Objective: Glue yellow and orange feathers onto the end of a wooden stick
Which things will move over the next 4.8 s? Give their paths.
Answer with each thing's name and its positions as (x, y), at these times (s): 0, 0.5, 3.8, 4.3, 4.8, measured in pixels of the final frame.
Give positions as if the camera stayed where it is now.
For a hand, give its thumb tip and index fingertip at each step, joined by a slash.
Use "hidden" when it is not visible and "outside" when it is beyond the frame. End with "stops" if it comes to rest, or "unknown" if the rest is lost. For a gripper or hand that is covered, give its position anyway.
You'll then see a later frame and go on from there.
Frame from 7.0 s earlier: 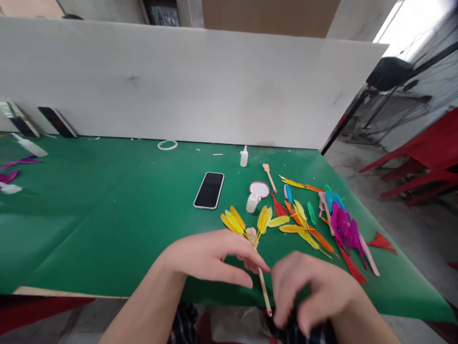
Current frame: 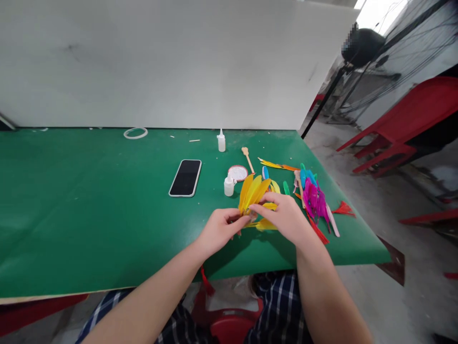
wooden stick with yellow feathers and red tassel: (250, 214) (251, 215) (249, 217) (244, 213) (227, 199)
left hand: (252, 217)/(247, 228) (251, 216)/(245, 229) (249, 217)/(253, 219) (246, 211)/(250, 214) (230, 197)/(233, 194)

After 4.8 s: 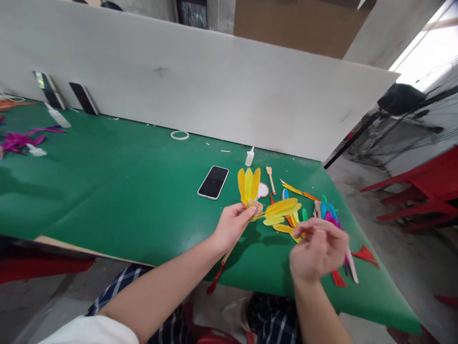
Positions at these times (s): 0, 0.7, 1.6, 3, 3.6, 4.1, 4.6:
left hand: (259, 209)/(260, 207) (246, 198)/(241, 190) (246, 199)/(241, 191) (250, 208)/(243, 192) (251, 210)/(245, 197) (249, 205)/(245, 199) (247, 202)/(245, 201)

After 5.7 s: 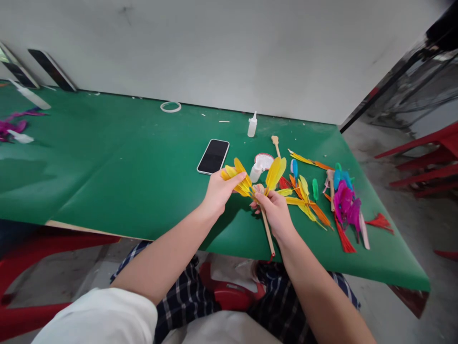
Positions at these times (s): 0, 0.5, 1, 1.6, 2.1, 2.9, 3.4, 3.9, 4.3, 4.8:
wooden stick with yellow feathers and red tassel: (259, 194) (254, 209) stops
golden yellow feather: (294, 201) (294, 201) (294, 201) (294, 201) (294, 201) (306, 190) (255, 190) (251, 188) (275, 177) (294, 175)
left hand: (246, 172)/(242, 172) (235, 177)/(236, 172) (243, 188)/(245, 180) (242, 189)/(245, 182) (242, 188)/(245, 182) (235, 176)/(238, 171) (253, 186)/(254, 168) (247, 184)/(246, 161) (246, 181)/(244, 160) (241, 175)/(240, 159)
right hand: (254, 191)/(255, 196) (256, 205)/(268, 219) (260, 215)/(250, 206) (259, 212)/(249, 205) (264, 211)/(253, 205) (308, 194)/(309, 192) (260, 193)/(258, 188) (276, 188)/(272, 190) (284, 188)/(283, 193) (300, 188)/(294, 186)

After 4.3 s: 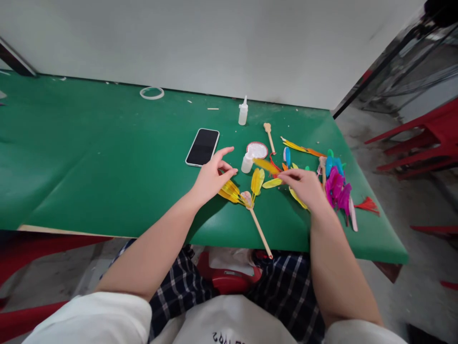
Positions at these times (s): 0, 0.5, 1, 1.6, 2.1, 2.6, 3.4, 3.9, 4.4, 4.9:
golden yellow feather: (266, 166) (287, 164) stops
pale yellow feather: (272, 183) (272, 183) (282, 164) (239, 177) (233, 181) stops
left hand: (237, 172)/(234, 150) (231, 166)/(230, 148) (232, 166)/(233, 151) (237, 172)/(237, 157) (233, 174)/(233, 159) (233, 175)/(235, 162) (232, 175)/(235, 159) (235, 177)/(237, 160) (226, 165)/(227, 151) (235, 177)/(237, 161)
right hand: (276, 177)/(275, 182) (292, 177)/(287, 175) (293, 178)/(290, 176) (253, 193)/(255, 190) (263, 185)/(261, 188) (258, 202)/(246, 200) (255, 203)/(246, 201) stops

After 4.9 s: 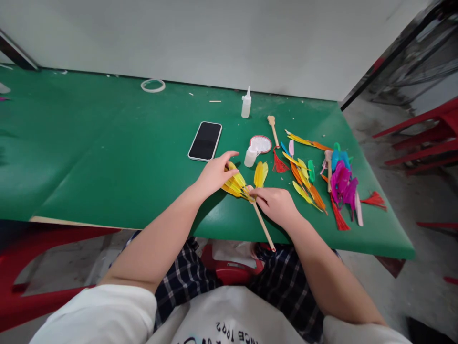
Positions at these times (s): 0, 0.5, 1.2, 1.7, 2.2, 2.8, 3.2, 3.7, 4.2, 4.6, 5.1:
left hand: (238, 171)/(240, 155) (218, 153)/(223, 141) (237, 168)/(240, 166) (236, 168)/(239, 167) (241, 185)/(249, 189) (239, 187)/(248, 189) (247, 195)/(249, 192) stops

